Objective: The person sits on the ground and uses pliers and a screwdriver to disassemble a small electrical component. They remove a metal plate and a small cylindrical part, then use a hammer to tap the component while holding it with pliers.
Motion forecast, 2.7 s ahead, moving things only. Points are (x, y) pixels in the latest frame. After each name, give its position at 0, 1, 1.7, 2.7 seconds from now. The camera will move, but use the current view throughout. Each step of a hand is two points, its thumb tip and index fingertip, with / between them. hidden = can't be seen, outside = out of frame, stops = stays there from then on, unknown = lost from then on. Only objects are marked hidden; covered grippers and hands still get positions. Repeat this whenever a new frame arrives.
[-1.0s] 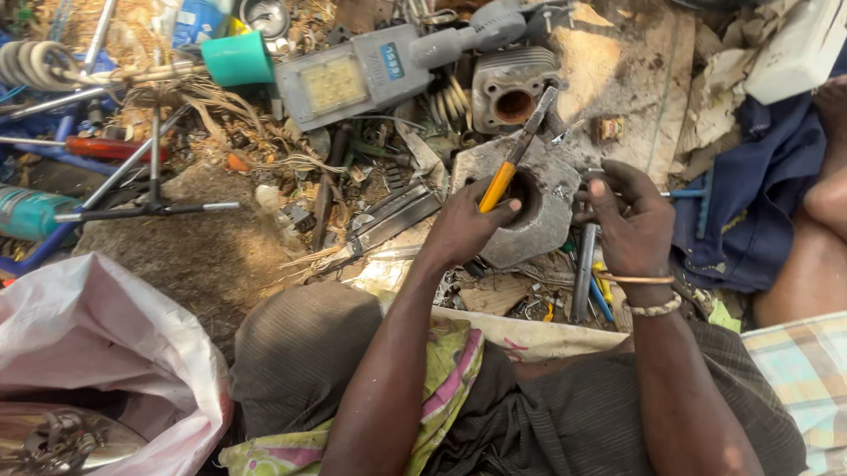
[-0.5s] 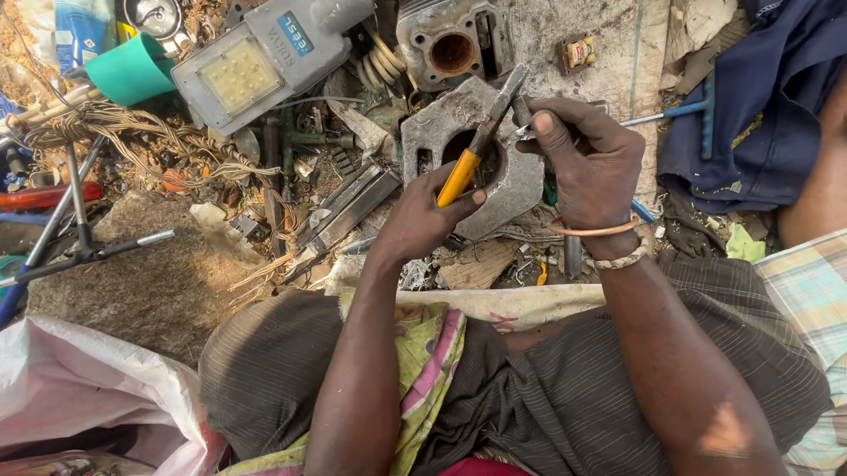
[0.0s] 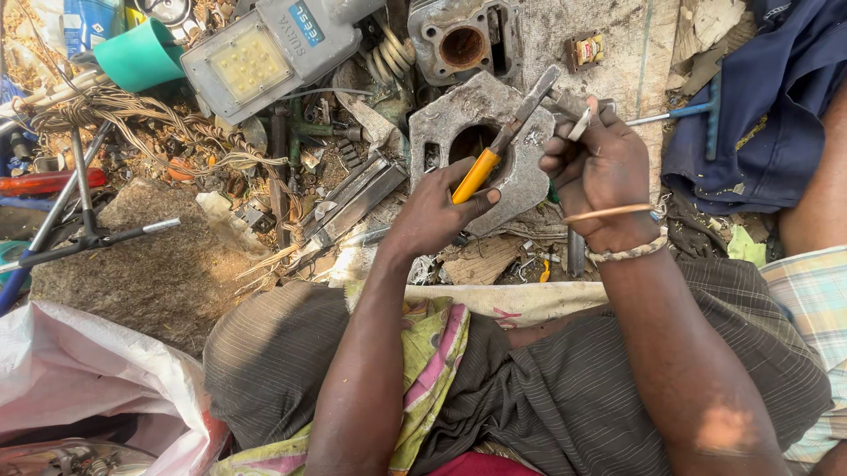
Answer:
yellow-handled pliers: (502, 140) (488, 138) (439, 156) (419, 169)
small metal electrical component: (572, 115) (541, 113) (482, 129) (428, 136)
steel hammer: (576, 241) (576, 241) (576, 241) (613, 248)
left hand: (498, 198)/(484, 180) (480, 186)/(465, 185) (423, 205)/(416, 195) (417, 218)/(408, 208)
right hand: (587, 108)/(570, 100) (532, 124)/(543, 99) (503, 131)/(497, 121) (594, 154)/(594, 157)

